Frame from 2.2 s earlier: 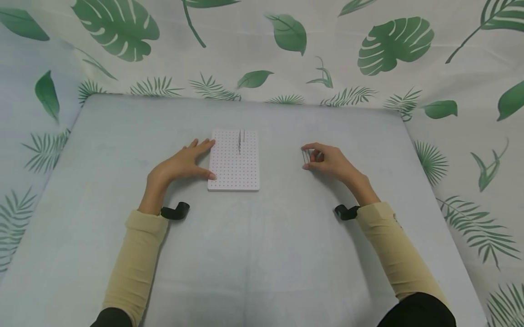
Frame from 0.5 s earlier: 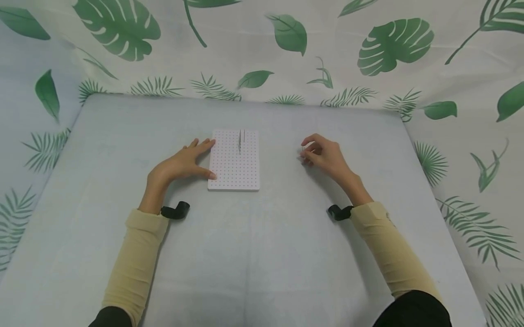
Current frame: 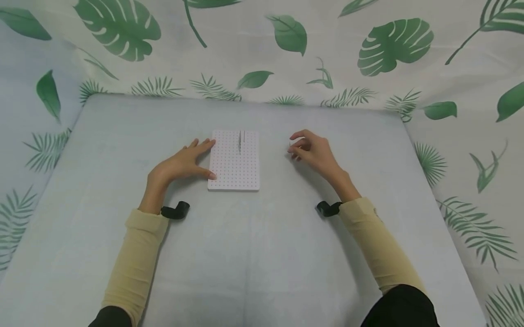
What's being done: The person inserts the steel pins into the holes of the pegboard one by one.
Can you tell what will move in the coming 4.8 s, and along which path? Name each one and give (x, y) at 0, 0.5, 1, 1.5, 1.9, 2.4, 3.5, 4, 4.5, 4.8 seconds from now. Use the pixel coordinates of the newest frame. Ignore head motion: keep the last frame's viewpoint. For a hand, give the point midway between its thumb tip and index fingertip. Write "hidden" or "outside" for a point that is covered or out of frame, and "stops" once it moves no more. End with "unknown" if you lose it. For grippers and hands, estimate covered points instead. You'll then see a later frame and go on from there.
thin steel pin: (294, 144) (284, 138) (273, 138) (264, 134) (257, 133) (250, 135) (246, 137) stops
right hand: (298, 146) (287, 143) (276, 141) (269, 136) (264, 134) (261, 134) (257, 138) (257, 138) (263, 139) (268, 140)

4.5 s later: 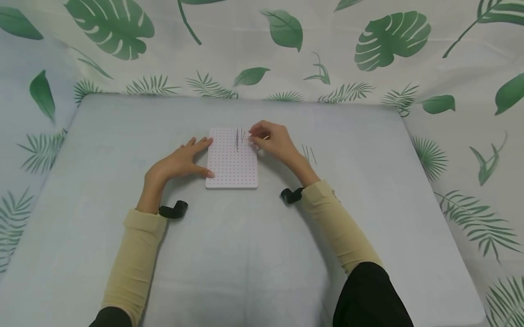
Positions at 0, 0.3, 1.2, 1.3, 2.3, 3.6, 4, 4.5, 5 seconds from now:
right hand: (260, 136) (265, 138) (287, 146) (289, 146) (310, 151) (315, 153) (320, 150) (315, 147) (308, 143)

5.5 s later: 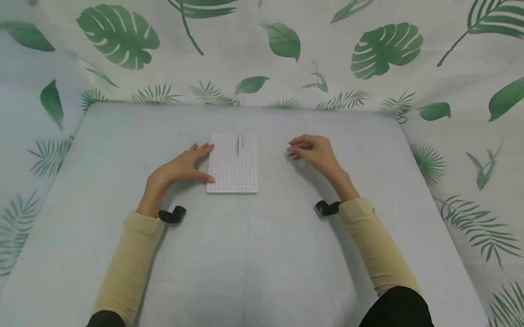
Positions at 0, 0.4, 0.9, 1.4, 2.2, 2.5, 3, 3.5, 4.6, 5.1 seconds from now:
thin steel pin: (292, 147) (286, 146) (278, 143) (267, 141) (249, 143) (245, 144) stops
right hand: (299, 148) (293, 147) (284, 144) (274, 141) (259, 140) (257, 141) (254, 143) (253, 144) (282, 149) (298, 152)

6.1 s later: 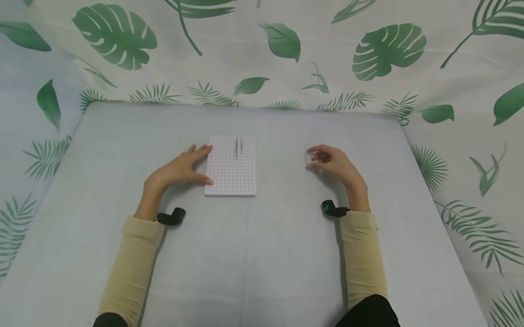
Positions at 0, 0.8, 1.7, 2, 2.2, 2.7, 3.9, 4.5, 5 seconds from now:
thin steel pin: (306, 161) (310, 159) (305, 154) (298, 153) (292, 153) (280, 150) (254, 149) (245, 149) (243, 148)
right hand: (316, 159) (318, 159) (315, 149) (307, 147) (303, 147) (291, 146) (265, 145) (258, 145) (255, 147)

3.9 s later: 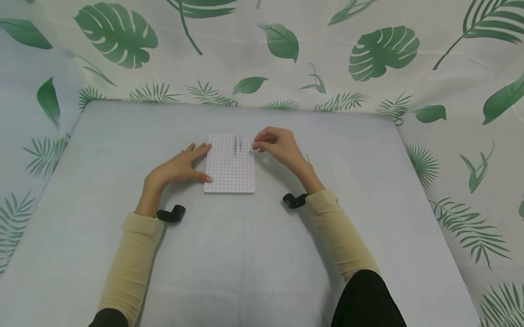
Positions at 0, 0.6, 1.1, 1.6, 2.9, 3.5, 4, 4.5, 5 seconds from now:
thin steel pin: (253, 147) (244, 147) (242, 146) (242, 147) (240, 150) (240, 150) (240, 150) hidden hidden
right hand: (264, 144) (257, 144) (253, 146) (253, 147) (287, 150) (311, 152) (320, 158) (317, 162) (318, 162)

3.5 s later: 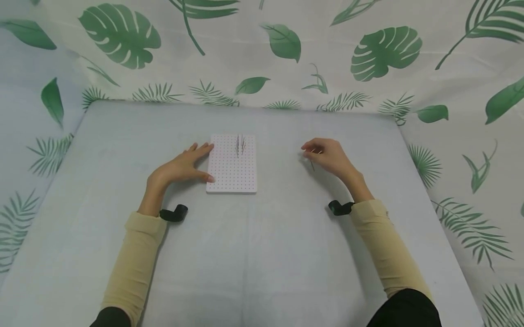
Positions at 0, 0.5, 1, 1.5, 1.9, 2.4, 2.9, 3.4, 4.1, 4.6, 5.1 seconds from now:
thin steel pin: (312, 165) (312, 165) (312, 165) (312, 165) (312, 162) (314, 159) (312, 156) (308, 153) (294, 152) (283, 149) (273, 148)
right hand: (312, 152) (322, 158) (319, 162) (320, 162) (321, 163) (323, 159) (322, 156) (317, 155) (302, 154) (291, 152) (282, 149)

